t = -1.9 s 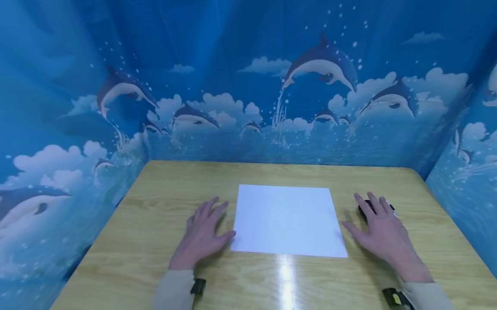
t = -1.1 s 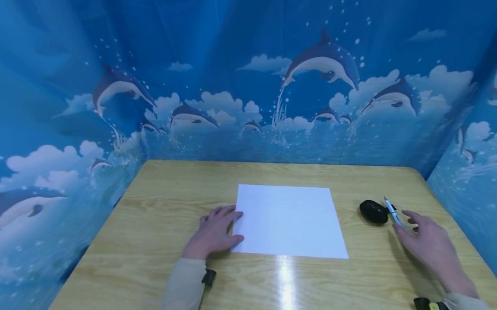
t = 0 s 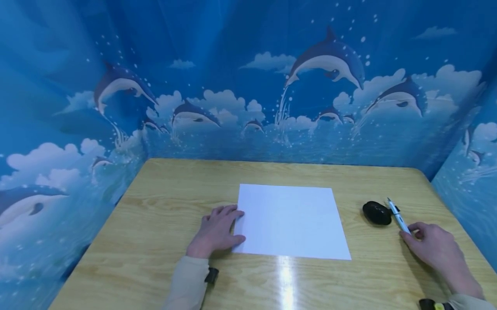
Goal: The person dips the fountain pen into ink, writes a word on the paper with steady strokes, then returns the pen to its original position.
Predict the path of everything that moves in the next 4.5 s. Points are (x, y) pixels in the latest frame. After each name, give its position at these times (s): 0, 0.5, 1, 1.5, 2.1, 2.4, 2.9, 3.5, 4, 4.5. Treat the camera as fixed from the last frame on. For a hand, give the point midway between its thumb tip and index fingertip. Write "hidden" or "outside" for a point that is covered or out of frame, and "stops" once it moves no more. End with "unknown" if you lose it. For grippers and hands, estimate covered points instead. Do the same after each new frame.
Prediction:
light blue fountain pen: (398, 217) (401, 216) (410, 213) (407, 217) (404, 222) (402, 224) (402, 221) stops
right hand: (407, 232) (413, 230) (421, 221) (421, 222) (416, 224) (413, 223) (406, 223) (401, 221) (397, 220) (393, 220)

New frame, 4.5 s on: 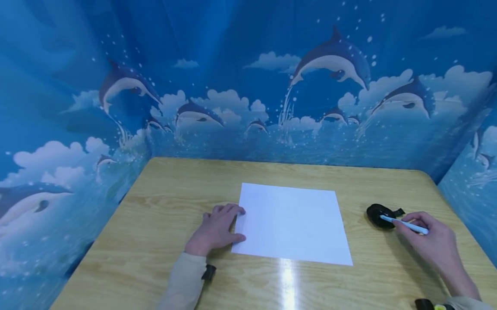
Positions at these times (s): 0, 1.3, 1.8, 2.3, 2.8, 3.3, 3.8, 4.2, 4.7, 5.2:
light blue fountain pen: (404, 224) (407, 225) (404, 220) (387, 213) (371, 211) (354, 210) (334, 209) (324, 208) (309, 205) (298, 203)
right hand: (398, 223) (400, 218) (395, 211) (375, 207) (356, 205) (337, 204) (318, 204) (308, 204) (295, 203) (285, 202)

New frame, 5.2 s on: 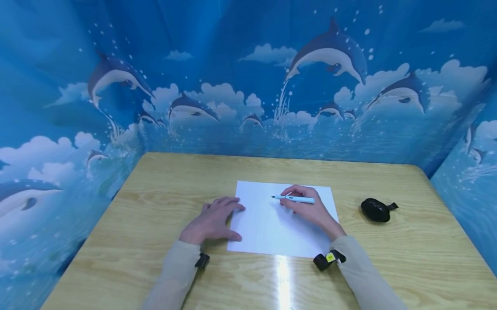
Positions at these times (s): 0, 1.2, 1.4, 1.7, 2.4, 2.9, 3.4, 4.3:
light blue fountain pen: (294, 199) (267, 195) (267, 195) (265, 196) (263, 196) (264, 196) (266, 196) (270, 197)
right hand: (280, 198) (256, 196) (255, 196) (253, 197) (252, 198) (254, 198) (256, 198) (260, 199)

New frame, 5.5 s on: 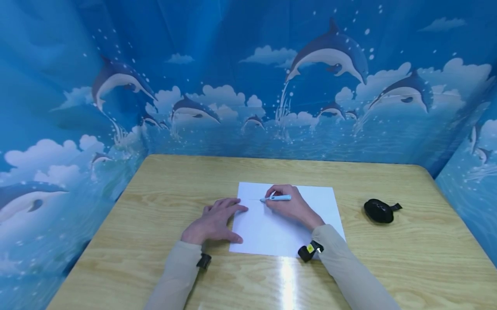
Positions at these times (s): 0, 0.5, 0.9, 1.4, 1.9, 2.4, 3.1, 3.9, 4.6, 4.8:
light blue fountain pen: (276, 198) (279, 199) (280, 199) (283, 200) (284, 200) (287, 200) (289, 202) (297, 203) (303, 203) (306, 203)
right hand: (265, 201) (268, 201) (269, 201) (272, 201) (274, 201) (276, 202) (278, 203) (285, 205) (292, 205) (294, 205)

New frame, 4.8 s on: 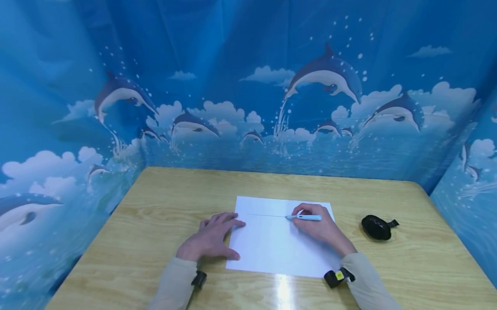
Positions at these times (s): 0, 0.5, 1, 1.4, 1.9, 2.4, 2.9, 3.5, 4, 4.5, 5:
light blue fountain pen: (304, 217) (308, 218) (313, 218) (316, 219) (320, 219) (323, 219) (327, 220) (332, 221) (337, 223) (342, 223) (345, 224)
right hand: (292, 218) (296, 219) (300, 218) (304, 219) (307, 219) (311, 220) (314, 220) (319, 221) (324, 222) (328, 222) (332, 222)

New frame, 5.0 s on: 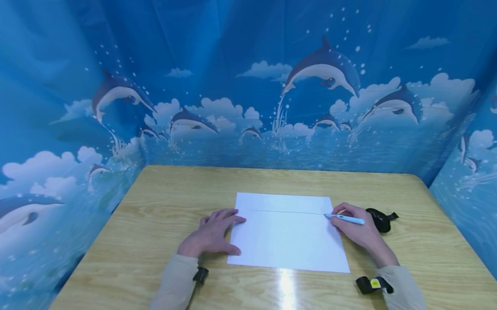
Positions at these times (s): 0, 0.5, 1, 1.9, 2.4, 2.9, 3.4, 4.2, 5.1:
light blue fountain pen: (345, 218) (346, 218) (340, 208) (303, 200) stops
right hand: (332, 217) (333, 217) (325, 204) (291, 199) stops

